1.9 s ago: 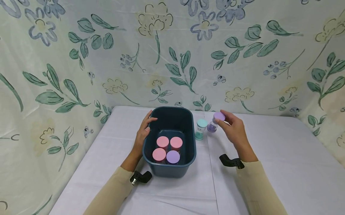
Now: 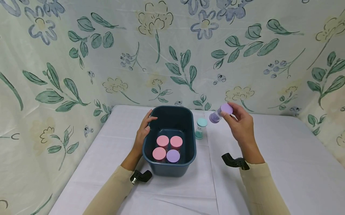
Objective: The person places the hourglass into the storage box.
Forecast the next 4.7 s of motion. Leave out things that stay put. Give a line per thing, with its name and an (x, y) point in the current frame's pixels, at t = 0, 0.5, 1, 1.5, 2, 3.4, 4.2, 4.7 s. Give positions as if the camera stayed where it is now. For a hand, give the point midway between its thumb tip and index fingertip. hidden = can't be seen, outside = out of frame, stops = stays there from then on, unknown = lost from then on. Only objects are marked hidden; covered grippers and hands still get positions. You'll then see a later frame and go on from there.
purple hourglass: (220, 113) (217, 112) (215, 112) (211, 110) (208, 109) (191, 109) (180, 116) (177, 119)
right hand: (228, 107) (226, 107) (223, 107) (219, 106) (216, 104) (200, 105) (187, 111) (183, 114)

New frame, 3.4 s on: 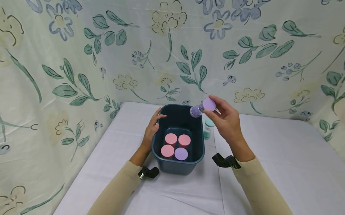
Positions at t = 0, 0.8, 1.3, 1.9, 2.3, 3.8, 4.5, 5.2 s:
purple hourglass: (202, 108) (191, 115) (187, 118) (184, 120) (184, 122) (179, 124) (176, 127) (176, 128)
right hand: (211, 104) (198, 110) (193, 114) (188, 114) (185, 116) (180, 120) (177, 122) (176, 124)

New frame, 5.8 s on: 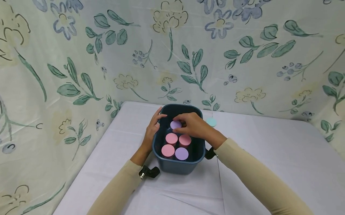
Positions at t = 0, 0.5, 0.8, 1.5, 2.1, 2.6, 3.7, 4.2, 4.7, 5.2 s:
right hand: (176, 126) (177, 127) (177, 127) (176, 129) (176, 127) (177, 127) (176, 126) (177, 119) (180, 119) (188, 119)

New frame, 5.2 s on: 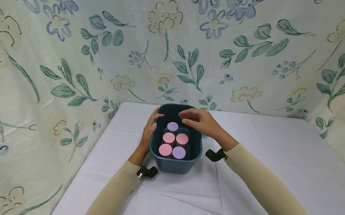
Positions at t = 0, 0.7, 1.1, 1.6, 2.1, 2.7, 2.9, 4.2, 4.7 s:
right hand: (184, 118) (191, 117) (194, 117) (196, 115) (201, 113) (207, 111) (208, 111) (214, 111) (213, 113)

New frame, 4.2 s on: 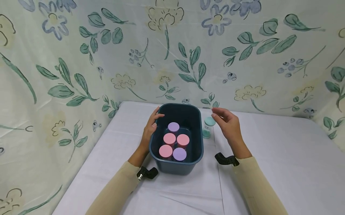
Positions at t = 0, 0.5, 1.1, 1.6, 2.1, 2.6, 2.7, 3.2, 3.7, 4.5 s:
right hand: (216, 112) (215, 114) (213, 116) (211, 117) (209, 119) (209, 120) (209, 120) (209, 121) (209, 122) (211, 119)

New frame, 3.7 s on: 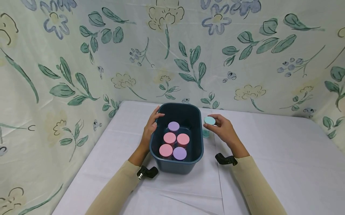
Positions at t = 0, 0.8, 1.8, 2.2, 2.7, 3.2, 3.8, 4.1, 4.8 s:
teal hourglass: (208, 127) (209, 125) (213, 120) (214, 118) (217, 115) (219, 113) (219, 112) (219, 112) (214, 112)
right hand: (209, 121) (211, 118) (216, 112) (218, 110) (221, 107) (223, 105) (224, 104) (224, 104) (219, 106)

